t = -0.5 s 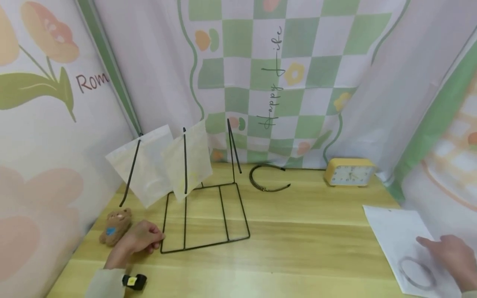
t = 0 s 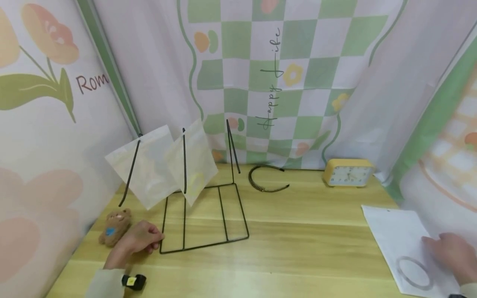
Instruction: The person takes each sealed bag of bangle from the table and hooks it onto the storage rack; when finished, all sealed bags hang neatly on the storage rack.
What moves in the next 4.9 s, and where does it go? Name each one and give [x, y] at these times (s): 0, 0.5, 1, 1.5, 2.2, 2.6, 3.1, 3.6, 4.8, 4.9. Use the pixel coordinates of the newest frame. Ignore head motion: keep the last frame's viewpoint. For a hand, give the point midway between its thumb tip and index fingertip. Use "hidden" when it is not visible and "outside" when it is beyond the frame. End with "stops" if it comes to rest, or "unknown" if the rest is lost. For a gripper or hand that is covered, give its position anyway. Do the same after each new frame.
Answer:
clear sealed bag with dark bangle: [404, 249] [405, 250] [406, 250] [397, 244] [361, 219] [346, 204] [328, 196] [300, 205] [256, 209] [254, 207]

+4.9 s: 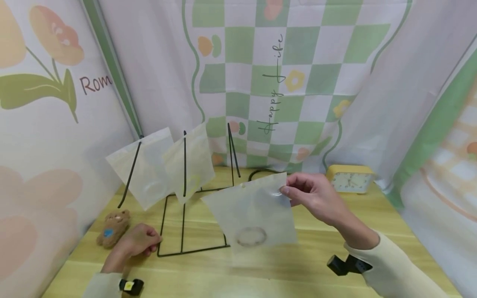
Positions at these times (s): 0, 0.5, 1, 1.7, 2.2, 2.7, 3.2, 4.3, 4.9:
clear sealed bag with dark bangle: [253, 214] [252, 207] [252, 205] [249, 189] [241, 179] [238, 173] [235, 167] [234, 159] hidden
right hand: [294, 192] [287, 185] [287, 184] [282, 171] [275, 161] [272, 156] [268, 150] [267, 144] unknown

